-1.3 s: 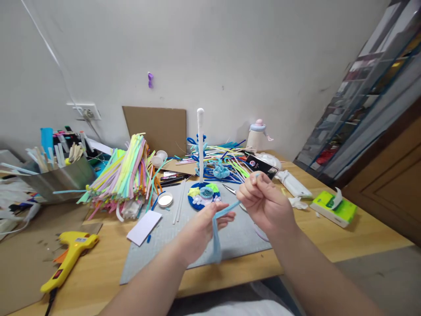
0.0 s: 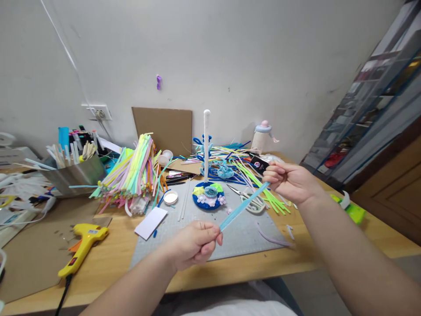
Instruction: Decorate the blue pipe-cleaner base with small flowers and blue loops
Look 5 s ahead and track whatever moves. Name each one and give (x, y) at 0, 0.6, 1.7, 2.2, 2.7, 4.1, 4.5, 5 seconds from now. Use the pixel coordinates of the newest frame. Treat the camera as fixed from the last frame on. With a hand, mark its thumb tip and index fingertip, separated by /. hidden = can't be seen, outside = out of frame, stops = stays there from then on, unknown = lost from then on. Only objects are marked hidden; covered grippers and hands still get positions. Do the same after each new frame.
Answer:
bunch of light blue pipe cleaners: (236, 213) (232, 227) (212, 205) (215, 208) (214, 211) (204, 200) (217, 213) (221, 225)
left hand: (220, 227)/(221, 242) (212, 259)/(215, 237) (213, 203)/(213, 211) (217, 205)/(216, 214) (216, 212)/(216, 219) (205, 202)/(205, 208) (218, 212)/(215, 218) (222, 224)/(221, 234)
right hand: (271, 162)/(280, 163) (258, 179)/(264, 187) (228, 201)/(224, 184) (241, 189)/(239, 176) (222, 214)/(214, 210) (246, 231)/(245, 226) (230, 215)/(218, 212) (230, 227)/(220, 227)

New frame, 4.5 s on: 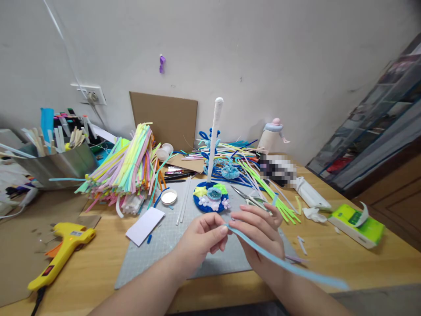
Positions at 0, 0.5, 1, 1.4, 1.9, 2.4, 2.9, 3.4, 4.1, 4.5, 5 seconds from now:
bunch of light blue pipe cleaners: (227, 226) (233, 244) (232, 236) (228, 234) (227, 232) (230, 236) (226, 225) (218, 221) (210, 218) (211, 212) (215, 218)
left hand: (229, 226)/(225, 232) (235, 244)/(232, 253) (228, 240)/(230, 248) (222, 240)/(227, 242) (228, 235)/(225, 241) (228, 239)/(228, 248) (222, 229)/(228, 231) (222, 222)/(217, 223) (212, 214)/(208, 215) (203, 201)/(203, 205) (212, 212)/(210, 214)
right hand: (242, 228)/(230, 225) (245, 247)/(233, 246) (237, 242)/(236, 249) (237, 230)/(237, 250) (239, 235)/(230, 233) (238, 240)/(230, 244) (227, 226)/(228, 233) (219, 222)/(223, 228) (210, 219)/(212, 222) (210, 212)/(208, 219) (213, 219)/(212, 223)

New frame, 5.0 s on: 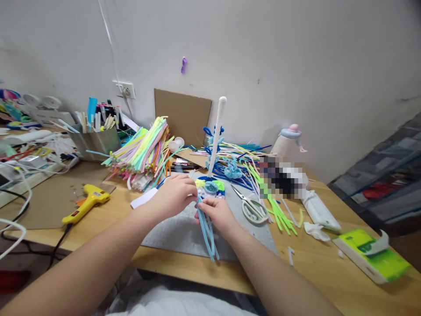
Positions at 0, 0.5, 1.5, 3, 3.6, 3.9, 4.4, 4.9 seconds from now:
bunch of light blue pipe cleaners: (200, 204) (202, 205) (203, 192) (205, 192) (206, 195) stops
left hand: (198, 197)/(197, 200) (198, 196)/(200, 199) (203, 191)/(203, 191) (203, 194)/(209, 190) (206, 196)/(204, 200) (206, 198)/(209, 199) unknown
right hand: (198, 204)/(198, 208) (200, 204)/(198, 207) (207, 192)/(207, 197) (212, 191)/(213, 190) (208, 193)/(210, 198) (208, 193)/(211, 197) (205, 198)/(209, 201) (207, 193)/(208, 196)

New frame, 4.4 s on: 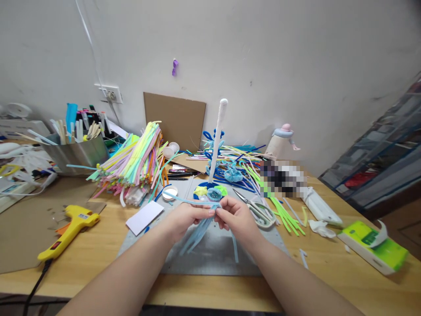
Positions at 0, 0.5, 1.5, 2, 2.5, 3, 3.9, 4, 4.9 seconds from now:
right hand: (215, 209)/(220, 212) (217, 203)/(218, 207) (218, 201)/(216, 203) (223, 199)/(220, 206) (224, 203)/(221, 210) (222, 204)/(220, 204) (218, 207)/(216, 206) (219, 206)/(217, 208) (218, 207)/(219, 212)

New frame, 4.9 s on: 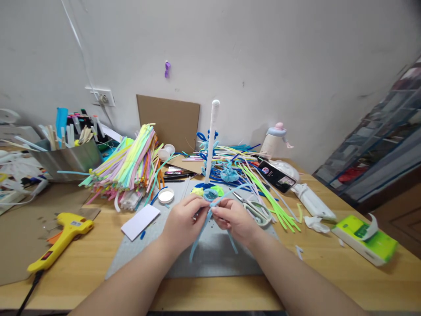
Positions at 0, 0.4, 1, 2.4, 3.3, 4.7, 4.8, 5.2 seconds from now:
left hand: (206, 209)/(213, 208) (213, 209)/(212, 212) (214, 212)/(216, 212) (211, 210)/(211, 214) (211, 210)/(211, 214) (214, 209)/(217, 219) (215, 209)/(217, 219) (216, 209)/(216, 214)
right hand: (213, 209)/(215, 213) (213, 207)/(211, 204) (213, 208)/(212, 206) (213, 207)/(213, 207) (213, 211)/(214, 213) (217, 203)/(215, 204) stops

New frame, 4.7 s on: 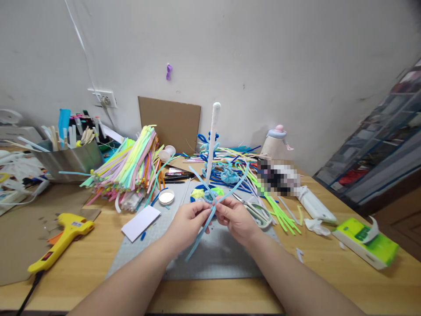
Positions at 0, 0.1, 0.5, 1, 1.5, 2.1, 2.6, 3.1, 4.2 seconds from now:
left hand: (214, 210)/(217, 220) (216, 211)/(217, 221) (216, 210)/(216, 216) (209, 213)/(215, 209) (209, 213)/(212, 214) (209, 212)/(213, 213) (216, 213)/(215, 214) (217, 209)/(214, 212) (217, 212)/(212, 217)

